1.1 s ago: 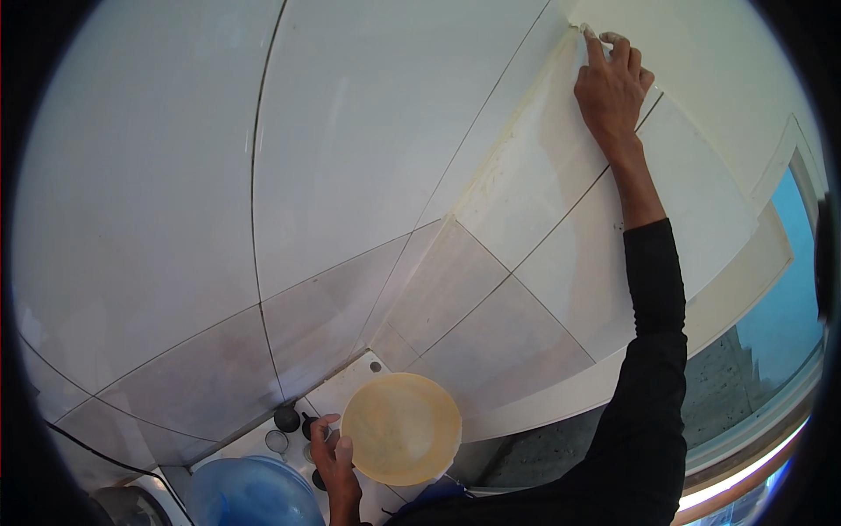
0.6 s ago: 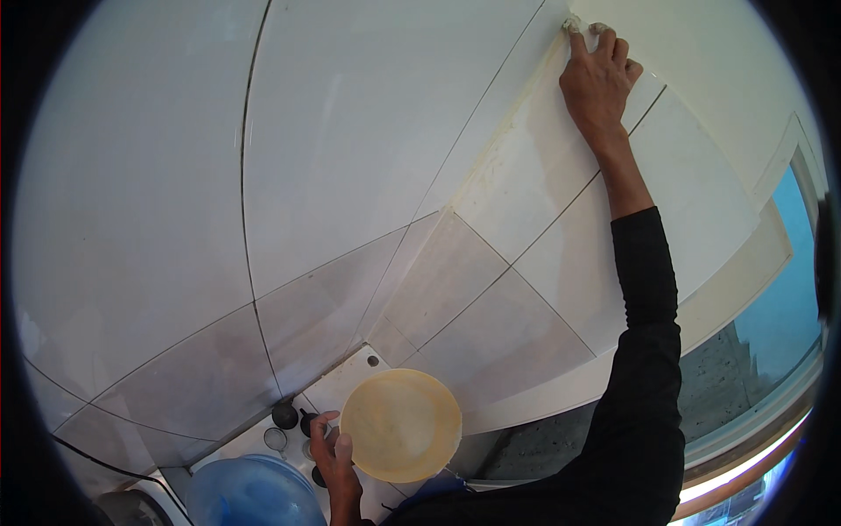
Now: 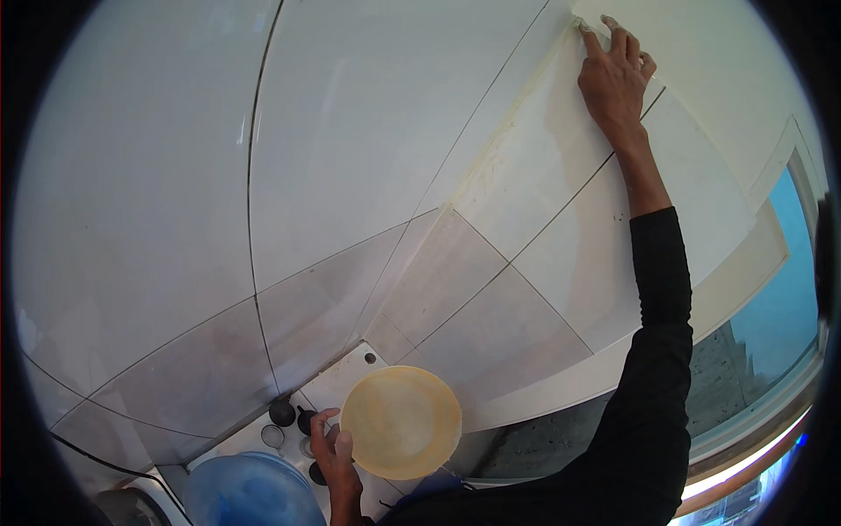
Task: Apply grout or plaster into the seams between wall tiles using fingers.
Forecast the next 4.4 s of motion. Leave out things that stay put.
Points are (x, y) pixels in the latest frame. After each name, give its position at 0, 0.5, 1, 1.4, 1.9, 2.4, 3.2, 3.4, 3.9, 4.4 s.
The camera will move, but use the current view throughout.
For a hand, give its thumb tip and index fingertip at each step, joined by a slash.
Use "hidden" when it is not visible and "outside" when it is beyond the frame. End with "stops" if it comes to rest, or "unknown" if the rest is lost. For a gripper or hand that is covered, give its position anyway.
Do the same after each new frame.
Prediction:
right hand: (602, 57)/(586, 26) (560, 103)/(557, 61) (594, 61)/(593, 22) (581, 80)/(575, 45) (602, 54)/(593, 16) (606, 43)/(593, 17) (617, 42)/(591, 21) (613, 35)/(589, 20) (605, 53)/(593, 19) (594, 70)/(579, 35)

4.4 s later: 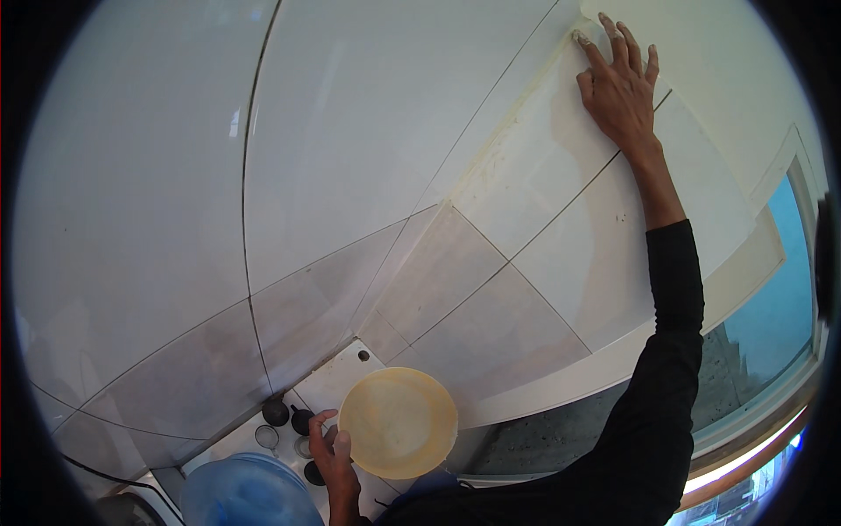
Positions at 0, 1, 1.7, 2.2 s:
right hand: (599, 67)/(585, 32) (596, 58)/(590, 20) (585, 69)/(589, 28) (536, 119)/(545, 72)

